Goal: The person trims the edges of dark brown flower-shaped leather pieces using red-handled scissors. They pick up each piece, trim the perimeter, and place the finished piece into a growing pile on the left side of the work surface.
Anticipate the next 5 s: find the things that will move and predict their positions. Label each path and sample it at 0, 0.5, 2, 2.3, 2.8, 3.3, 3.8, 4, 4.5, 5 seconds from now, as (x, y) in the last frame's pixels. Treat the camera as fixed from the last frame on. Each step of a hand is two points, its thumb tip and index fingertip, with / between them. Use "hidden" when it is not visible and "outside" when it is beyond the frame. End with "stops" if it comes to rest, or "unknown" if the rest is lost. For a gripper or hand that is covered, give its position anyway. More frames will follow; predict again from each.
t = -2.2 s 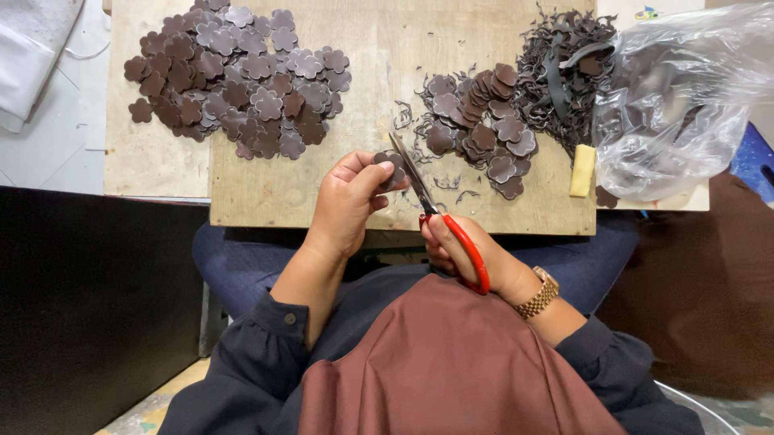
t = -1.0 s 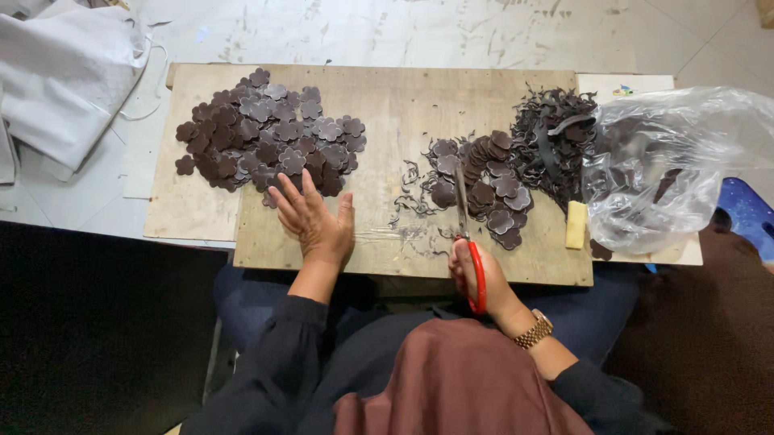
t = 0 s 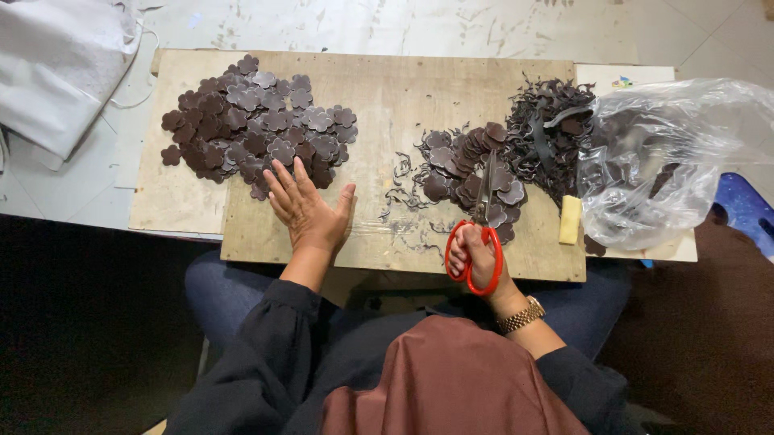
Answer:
red-handled scissors: (481, 217) (489, 220) (497, 226) (498, 225) (493, 225) (494, 173) (491, 205) (485, 216) (444, 254) (437, 249)
brown leather flower piece: (435, 186) (435, 186) (431, 199) (422, 195) (426, 199) (427, 211) (425, 212) (411, 193) (416, 185) (412, 194)
left hand: (356, 182)/(290, 152) (451, 213)/(432, 154) (425, 206)/(432, 195) (426, 209)/(418, 180) (420, 211)/(420, 205) (405, 232)/(406, 216) (424, 219)/(423, 210) (409, 202)/(406, 195) (413, 197)/(407, 191) (414, 207)/(404, 204)
right hand: (467, 222)/(462, 241) (467, 224)/(466, 243) (472, 232)/(475, 250) (474, 231)/(474, 250) (467, 230)/(463, 253) (442, 213)/(455, 206) (445, 225)/(462, 220) (441, 237)/(457, 233) (426, 287)/(419, 263) (419, 284)/(414, 261)

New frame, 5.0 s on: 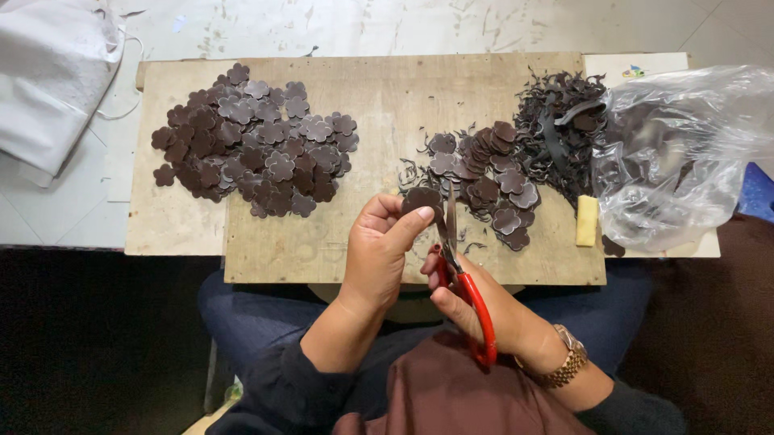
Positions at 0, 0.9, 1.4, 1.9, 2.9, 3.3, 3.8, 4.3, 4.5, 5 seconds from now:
left hand: (423, 215)/(412, 212) (423, 211)/(413, 215) (418, 208)/(406, 212) (416, 208)/(403, 210) (405, 205)/(399, 204) (411, 210)/(405, 203) (415, 210)/(408, 205) (411, 213)/(406, 209) stops
right hand: (434, 297)/(426, 271) (454, 278)/(436, 283) (457, 282)/(442, 285) (456, 275)/(442, 286) (450, 270)/(443, 290) (448, 275)/(440, 292) (451, 270)/(441, 287) (447, 273)/(438, 288) (449, 280)/(436, 286) (451, 274)/(440, 287)

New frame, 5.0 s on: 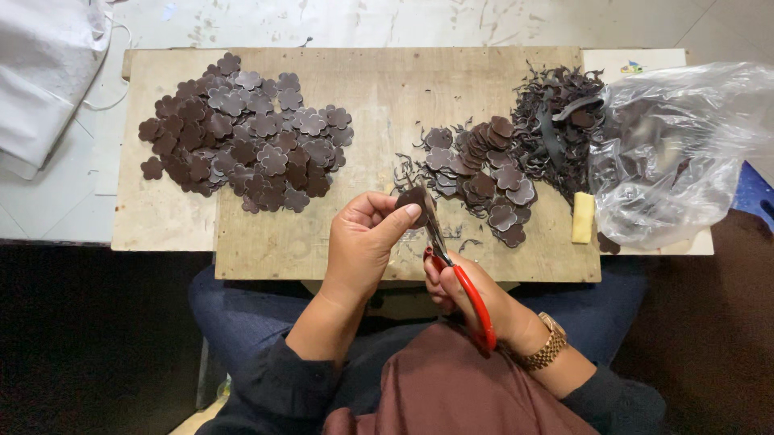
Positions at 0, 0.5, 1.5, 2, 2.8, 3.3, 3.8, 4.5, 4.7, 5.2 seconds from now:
brown leather flower piece: (414, 208) (418, 211) (420, 216) (415, 214) (419, 216) (423, 224) (424, 228) (426, 220) (423, 220) (414, 220)
left hand: (410, 211)/(403, 208) (414, 214)/(407, 211) (418, 221)/(408, 215) (415, 217)/(412, 211) (420, 219)/(419, 212) (421, 221)/(419, 217) (421, 224)/(419, 220) (422, 219)/(417, 216) (418, 217)/(416, 217) (411, 214)/(410, 213)
right hand: (446, 271)/(435, 284) (444, 278)/(429, 283) (447, 279)/(426, 281) (450, 278)/(421, 284) (451, 262)/(428, 280) (458, 276)/(419, 281) (453, 273)/(424, 281) (449, 264)/(439, 284) stops

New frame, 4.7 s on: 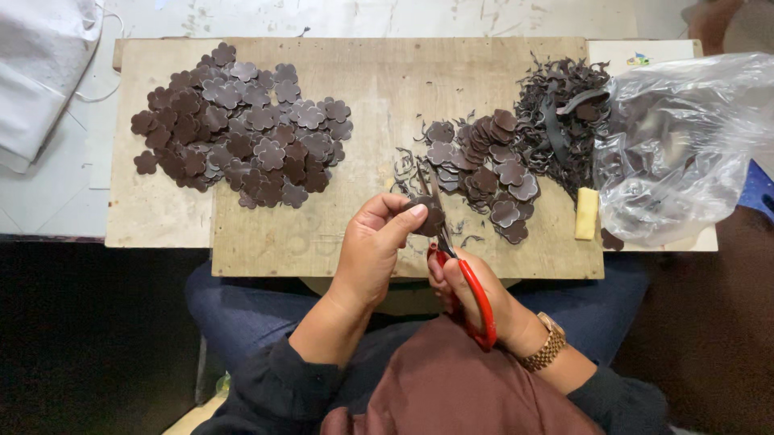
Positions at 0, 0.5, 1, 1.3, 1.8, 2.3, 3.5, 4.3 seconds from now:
brown leather flower piece: (423, 216) (415, 216) (409, 214) (401, 210) (404, 218) (403, 217) (402, 217) (398, 199)
left hand: (418, 213)/(416, 213) (411, 210)/(410, 208) (406, 207)/(406, 207) (401, 205)/(401, 203) (405, 210)/(405, 213) (407, 211)/(406, 214) (405, 209)/(405, 215) (402, 204)/(398, 192)
right hand: (450, 260)/(441, 281) (446, 264)/(442, 284) (446, 262)/(442, 283) (443, 263)/(437, 277) (442, 269)/(430, 281) (440, 270)/(434, 280) (441, 266)/(437, 286) (436, 280)/(434, 286)

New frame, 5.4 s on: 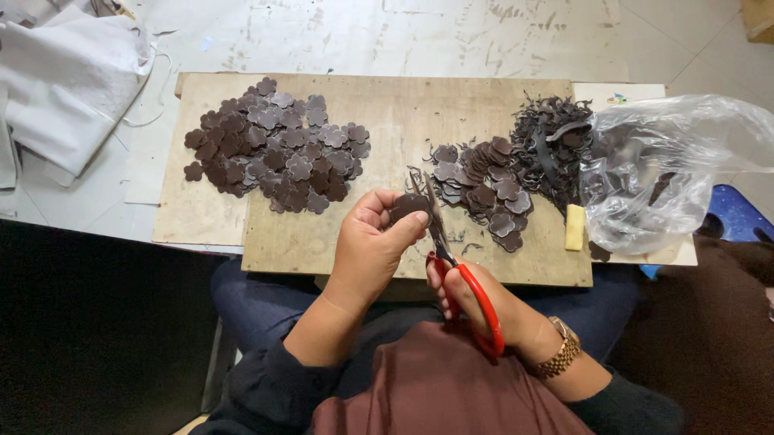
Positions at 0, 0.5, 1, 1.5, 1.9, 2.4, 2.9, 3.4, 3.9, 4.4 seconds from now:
brown leather flower piece: (411, 213) (407, 212) (407, 210) (403, 209) (403, 207) (400, 209) (398, 206) (400, 202) (395, 207) (398, 210)
left hand: (420, 215)/(414, 204) (414, 214)/(407, 203) (412, 212)/(404, 201) (407, 211)/(400, 199) (408, 212)/(399, 199) (404, 212)/(394, 199) (401, 210)/(390, 193) (399, 208)/(382, 185) stops

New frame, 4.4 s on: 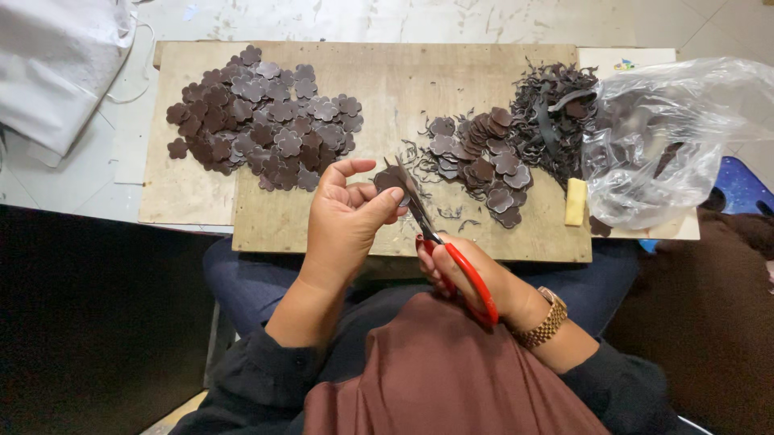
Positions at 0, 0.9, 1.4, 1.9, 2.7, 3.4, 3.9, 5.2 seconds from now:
brown leather flower piece: (393, 186) (393, 188) (403, 194) (402, 195) (396, 200) (400, 203) (402, 207) (407, 206)
left hand: (393, 191)/(373, 164) (395, 193)/(378, 169) (402, 202)/(389, 192) (398, 195)/(388, 191) (396, 201)/(390, 195) (398, 205)/(395, 198) (404, 209)/(404, 203) (407, 207)/(402, 211)
right hand: (436, 247)/(432, 270) (434, 250)/(432, 270) (434, 257)/(424, 270) (439, 260)/(424, 274) (442, 256)/(422, 273) (444, 264)/(421, 275) (444, 267)/(418, 270) (435, 254)/(431, 271)

